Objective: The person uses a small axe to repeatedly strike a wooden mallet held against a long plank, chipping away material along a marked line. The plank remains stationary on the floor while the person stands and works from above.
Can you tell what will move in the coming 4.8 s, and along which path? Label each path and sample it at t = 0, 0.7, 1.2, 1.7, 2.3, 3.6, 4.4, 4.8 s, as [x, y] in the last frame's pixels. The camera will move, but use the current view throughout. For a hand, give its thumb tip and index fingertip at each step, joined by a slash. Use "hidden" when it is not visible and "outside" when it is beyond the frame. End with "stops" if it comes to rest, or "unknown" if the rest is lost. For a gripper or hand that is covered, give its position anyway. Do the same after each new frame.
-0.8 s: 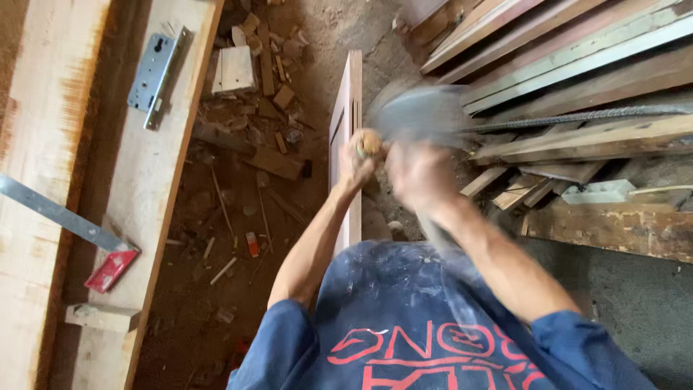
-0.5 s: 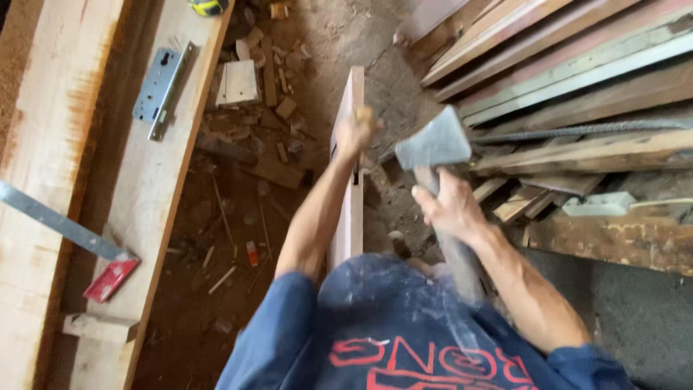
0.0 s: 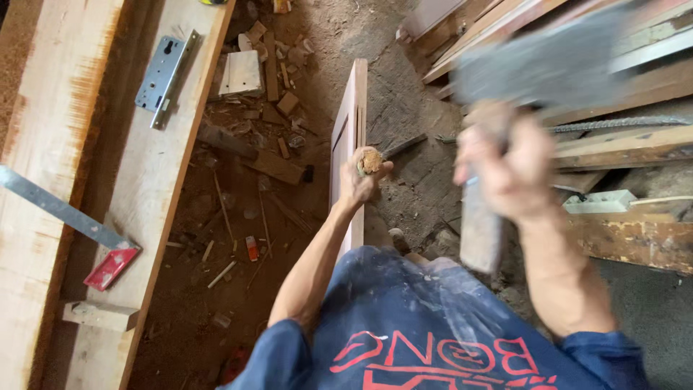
small axe with wooden handle: [509, 108] [437, 171] [441, 167] [443, 157] [397, 147] [390, 116] [422, 108] [432, 107]
wooden-handled chisel: [368, 161] [369, 104] [351, 72] [358, 121] [353, 117] [357, 108] [367, 124] [370, 109]
left hand: [389, 155]/[381, 150] [386, 112]/[376, 113] [379, 75]/[369, 69] [379, 119]/[370, 113] [376, 128]/[368, 117] [379, 118]/[368, 105] [380, 108]/[374, 102] [383, 104]/[376, 95]
right hand: [468, 137]/[470, 135] [414, 176]/[421, 184] [421, 173]/[428, 181] [415, 170]/[421, 172] [386, 165]/[399, 155] [381, 118]/[386, 122] [399, 118]/[404, 122] [411, 117]/[417, 120]

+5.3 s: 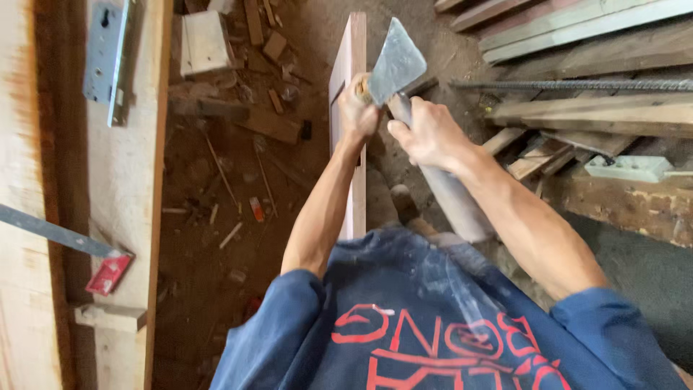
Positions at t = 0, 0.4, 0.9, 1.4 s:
small axe with wooden handle: [409, 108] [408, 119] [446, 154] [449, 173]
wooden-handled chisel: [364, 88] [366, 105] [368, 92] [360, 64]
left hand: [387, 99]/[379, 86] [387, 117]/[377, 106] [381, 87]/[375, 85] [379, 68]/[375, 70]
right hand: [388, 126]/[403, 135] [394, 143]/[397, 133] [420, 165]/[425, 169] [429, 187]/[436, 195]

